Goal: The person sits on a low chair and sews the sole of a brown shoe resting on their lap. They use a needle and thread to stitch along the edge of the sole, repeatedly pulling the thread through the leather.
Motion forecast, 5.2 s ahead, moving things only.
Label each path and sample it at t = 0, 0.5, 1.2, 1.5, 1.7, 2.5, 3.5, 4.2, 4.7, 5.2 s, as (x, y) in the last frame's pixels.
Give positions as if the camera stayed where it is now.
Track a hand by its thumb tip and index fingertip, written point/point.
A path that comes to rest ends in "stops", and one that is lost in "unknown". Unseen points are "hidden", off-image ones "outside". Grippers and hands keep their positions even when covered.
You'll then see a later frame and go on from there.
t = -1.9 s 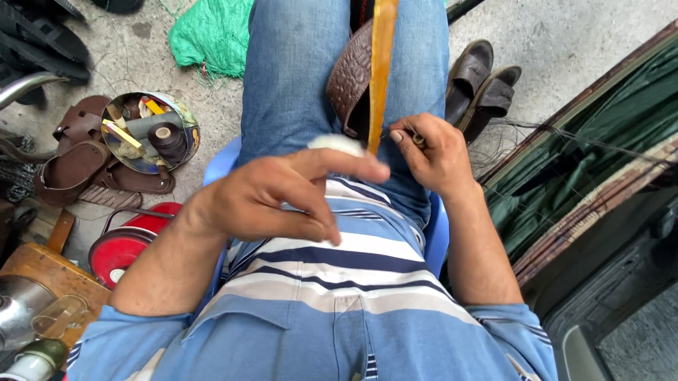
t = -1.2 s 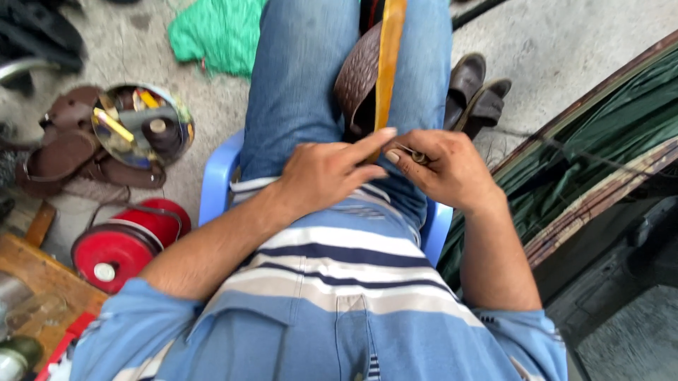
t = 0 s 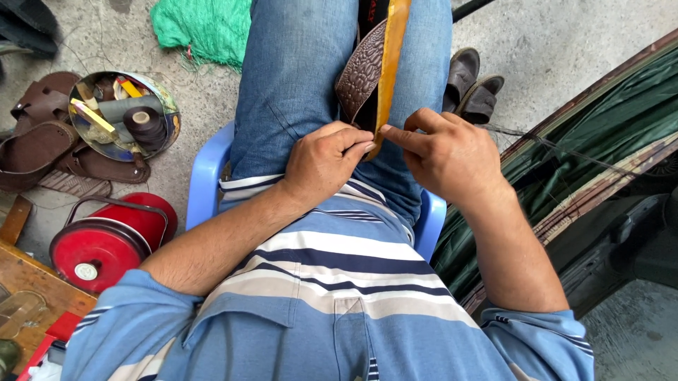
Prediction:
stitching awl with brass handle: (390, 134) (389, 133) (389, 131) (447, 131) (424, 148) (380, 144) (425, 123) (417, 130) (401, 118) (388, 125)
dark sewing thread: hidden hidden hidden (414, 128) (398, 139) hidden (393, 133) (386, 124) (351, 123) hidden
left hand: (369, 143)/(373, 136) (372, 140)/(378, 132) (364, 132)/(376, 109) (377, 129)/(397, 108) (367, 140)/(382, 118) (359, 140)/(355, 124) (362, 149)/(358, 151) (350, 132)/(370, 112) (220, 83)/(222, 71) (367, 139)/(371, 129)
right hand: (411, 147)/(387, 131) (398, 138)/(386, 129) (398, 142)/(386, 130) (443, 155)/(425, 127) (401, 151)/(402, 129) (365, 141)/(363, 128) (402, 118)/(406, 119) (389, 129)/(391, 125) (415, 128)/(399, 113) (409, 139)/(388, 125)

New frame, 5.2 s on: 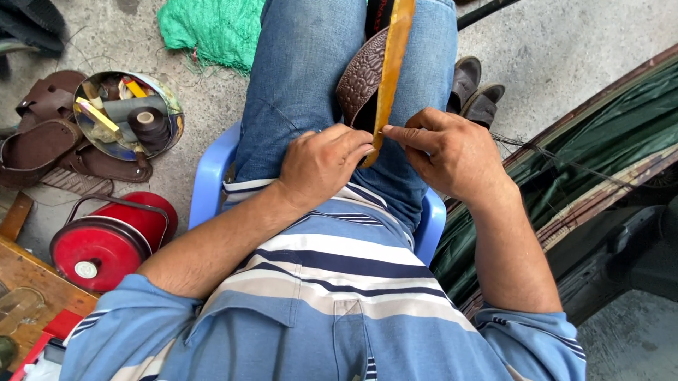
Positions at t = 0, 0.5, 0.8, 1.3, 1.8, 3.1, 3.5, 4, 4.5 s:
brown sandal with tan sole: (380, 74) (379, 74) (375, 73) (385, 73) (381, 73) (350, 66) (350, 59) (340, 51) (332, 47)
stitching awl with brass handle: (388, 133) (385, 136) (381, 129) hidden hidden hidden (349, 134) (322, 119) (316, 115)
left hand: (367, 146)/(371, 137) (374, 143)/(378, 136) (371, 142)/(375, 133) (370, 143)/(381, 134) (364, 136)/(387, 105) (230, 128)/(205, 79) (327, 153)/(311, 125) (311, 151)/(306, 121) (311, 145)/(304, 115)
right hand: (408, 147)/(388, 133) (404, 142)/(386, 130) (394, 134)/(383, 128) (402, 141)/(388, 130) (412, 150)/(397, 132) (490, 132)/(493, 122) (362, 143)/(355, 133) (341, 131)/(328, 122) (330, 121)/(315, 111)

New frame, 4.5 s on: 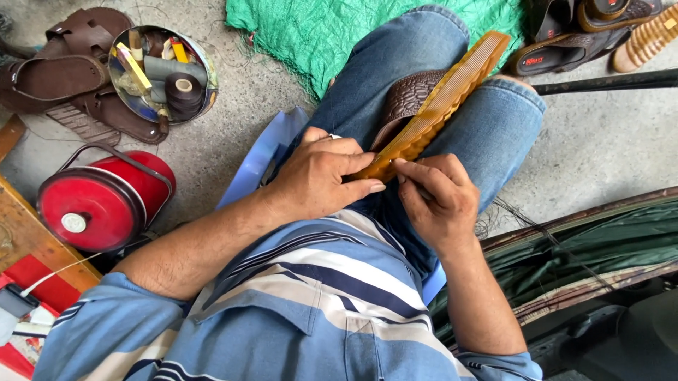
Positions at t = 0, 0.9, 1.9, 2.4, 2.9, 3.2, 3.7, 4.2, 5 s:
brown sandal with tan sole: (432, 108) (437, 115) (439, 117) (437, 117) (438, 119) (440, 119) (435, 129) (434, 134) (435, 114)
stitching awl with brass handle: (396, 163) (401, 169) (400, 163) (398, 162) (398, 160) (398, 161) (421, 175) (444, 190) hidden
dark sewing thread: hidden hidden (369, 157) (379, 156) (379, 147) (380, 147) (403, 164) (425, 181) (439, 189)
left hand: (380, 187)/(381, 157) (384, 207)/(383, 162) (359, 173)/(368, 161) (379, 166)/(383, 161) (381, 149)/(390, 141) (380, 157)/(393, 138) (384, 177)/(433, 164) (406, 186)/(430, 171) (398, 185)/(426, 136)
right hand: (406, 172)/(399, 161) (400, 179)/(408, 168) (408, 182)/(404, 171) (407, 178)/(405, 168) (404, 176)/(404, 166) (405, 175)/(406, 165) (412, 198)/(408, 176) (447, 224)/(438, 187) (454, 188)/(436, 182)

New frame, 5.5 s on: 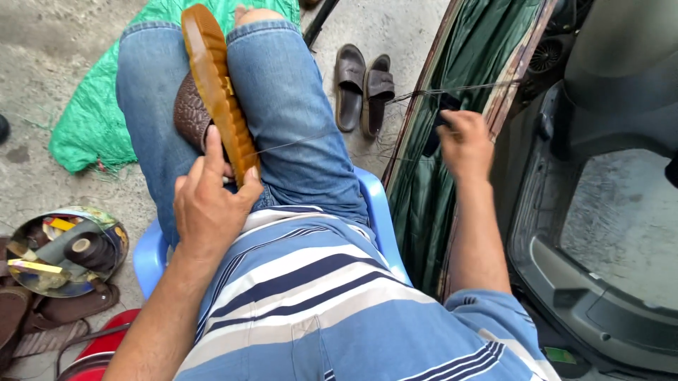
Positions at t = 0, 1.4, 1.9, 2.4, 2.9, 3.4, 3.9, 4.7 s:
brown sandal with tan sole: (215, 97) (238, 98) (238, 98) (232, 99) (227, 102) (232, 100) (239, 101) (231, 99)
stitching awl with brass handle: hidden (393, 145) (320, 137) (297, 148) (317, 139) (276, 137) (278, 140) (269, 144)
dark sewing thread: (312, 139) (300, 123) (168, 105) stops
right hand: (445, 127)/(447, 110) (364, 155)/(364, 153) (290, 153)/(285, 147) (279, 151)/(273, 146) (299, 144)/(293, 134) (284, 146)/(265, 140) (295, 149)/(268, 143) (286, 146)/(272, 146)

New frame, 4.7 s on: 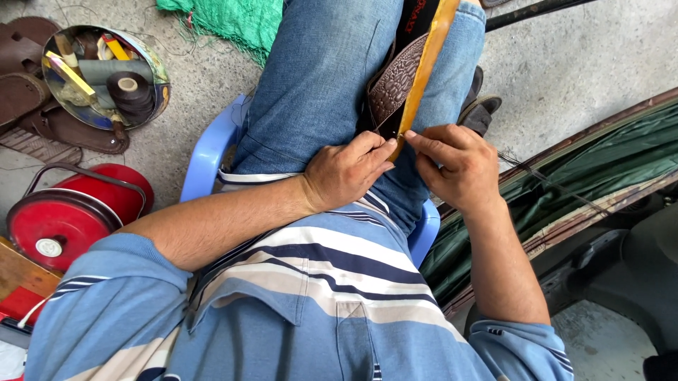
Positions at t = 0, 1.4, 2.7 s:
brown sandal with tan sole: (415, 76) (448, 79) (432, 90)
stitching awl with brass handle: (407, 138) (481, 171) hidden
left hand: (390, 164)/(398, 142) (415, 238)/(422, 232) (394, 148)/(406, 131)
right hand: (419, 150)/(411, 142) (416, 213)/(412, 189) (416, 162)/(410, 142)

